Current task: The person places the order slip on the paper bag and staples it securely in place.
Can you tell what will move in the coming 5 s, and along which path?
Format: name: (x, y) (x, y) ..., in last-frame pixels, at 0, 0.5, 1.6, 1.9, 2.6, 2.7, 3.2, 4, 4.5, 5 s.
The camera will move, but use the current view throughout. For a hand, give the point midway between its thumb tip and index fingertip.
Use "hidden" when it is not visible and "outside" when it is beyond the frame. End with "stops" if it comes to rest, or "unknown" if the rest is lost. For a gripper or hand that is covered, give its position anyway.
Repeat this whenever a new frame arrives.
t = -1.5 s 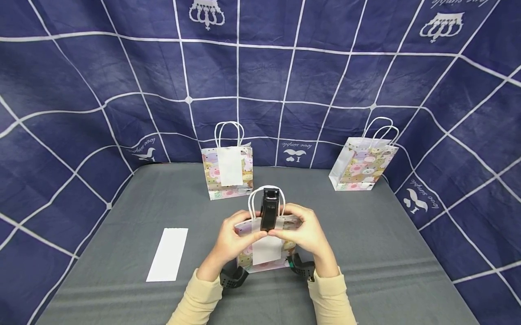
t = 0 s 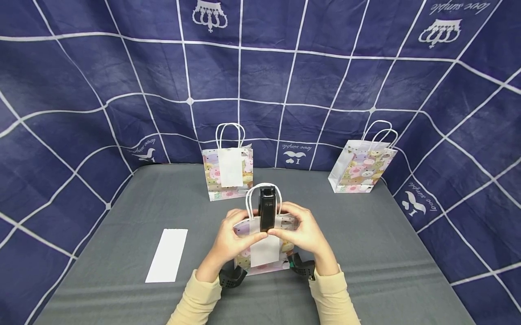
black stapler: (268, 209) (271, 210) (290, 196) (295, 194) (310, 195) (312, 195) (322, 199) (329, 210) (330, 219) (328, 229)
animal-print paper bag with stapled slip: (265, 245) (267, 244) (269, 238) (270, 236) (270, 235) (270, 235) (271, 232) (272, 218) (274, 206) (275, 199)
left hand: (259, 228) (258, 226) (245, 217) (243, 217) (242, 222) (242, 221) (243, 214) (242, 204) (245, 193) (248, 186)
right hand: (267, 224) (270, 221) (283, 205) (290, 204) (318, 201) (322, 202) (327, 205) (336, 217) (337, 224) (334, 233)

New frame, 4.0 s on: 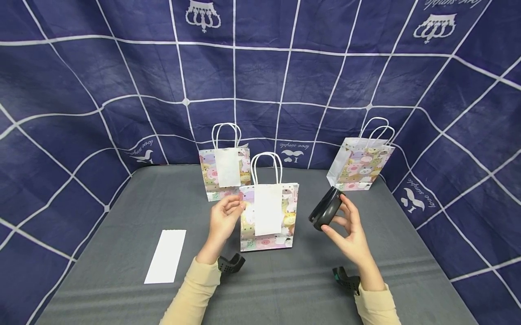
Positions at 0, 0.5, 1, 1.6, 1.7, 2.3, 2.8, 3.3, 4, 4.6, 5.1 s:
black stapler: (326, 209) (327, 217) (326, 227) (325, 232) (325, 233) (324, 237) stops
animal-print paper bag with stapled slip: (269, 217) (270, 205) (271, 198) (275, 191) (275, 190) stops
left hand: (239, 204) (242, 192) (244, 185) (248, 178) (249, 177) (250, 174) (250, 173) (247, 177) (245, 184) (240, 190) (230, 195)
right hand: (333, 215) (334, 222) (332, 231) (331, 235) (330, 236) (329, 239) (329, 238) (328, 238) (329, 238) (333, 234) (341, 219)

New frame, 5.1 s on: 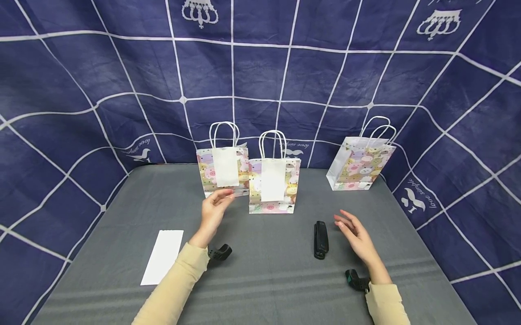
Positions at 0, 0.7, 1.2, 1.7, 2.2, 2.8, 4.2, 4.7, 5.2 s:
left hand: (228, 195) (209, 205) (192, 216) (174, 228) (161, 240) (161, 248) (162, 252) stops
right hand: (340, 220) (347, 204) (353, 195) (358, 188) (361, 180) (372, 174) (388, 160) stops

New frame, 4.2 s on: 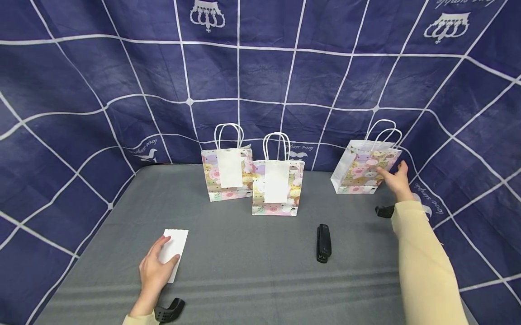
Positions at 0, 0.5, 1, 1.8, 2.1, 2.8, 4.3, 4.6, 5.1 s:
animal-print paper bag: (366, 168) (366, 168) (366, 167) (362, 171) (362, 171) (361, 171) (356, 174) (351, 175) (347, 181)
white paper order slip: (170, 252) (171, 251) (171, 252) (173, 253) (174, 253) (174, 253) (176, 253) (178, 246) (185, 233)
left hand: (166, 250) (166, 251) (166, 251) (166, 252) (166, 253) (165, 252) (157, 241) (162, 236) (171, 229)
right hand: (394, 164) (393, 163) (394, 162) (386, 168) (388, 168) (389, 169) (386, 165) (383, 165) (379, 169)

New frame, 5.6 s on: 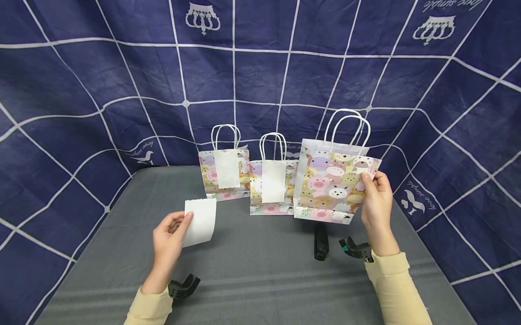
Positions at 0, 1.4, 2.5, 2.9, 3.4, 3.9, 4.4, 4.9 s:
animal-print paper bag: (335, 183) (292, 202) (267, 219) (261, 223) (261, 226) (259, 230) (260, 232) (259, 236)
white paper order slip: (199, 221) (228, 216) (239, 222) (240, 226) (243, 226) (247, 228) (253, 230) (252, 232)
left hand: (182, 219) (213, 210) (223, 216) (226, 219) (228, 220) (230, 223) (234, 226) (230, 223)
right hand: (366, 172) (321, 190) (293, 204) (287, 211) (281, 215) (272, 217) stops

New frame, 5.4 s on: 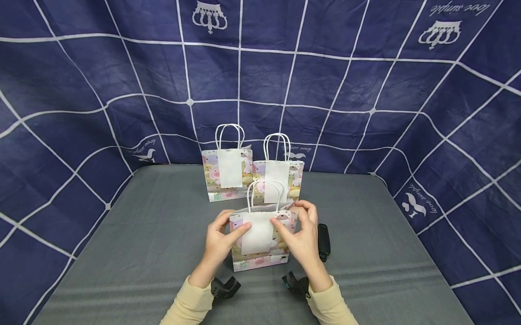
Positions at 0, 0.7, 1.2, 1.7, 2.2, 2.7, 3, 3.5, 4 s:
right hand: (276, 220) (283, 216) (276, 218) (304, 206) (320, 203) (325, 207) (322, 210) (318, 215) (312, 219)

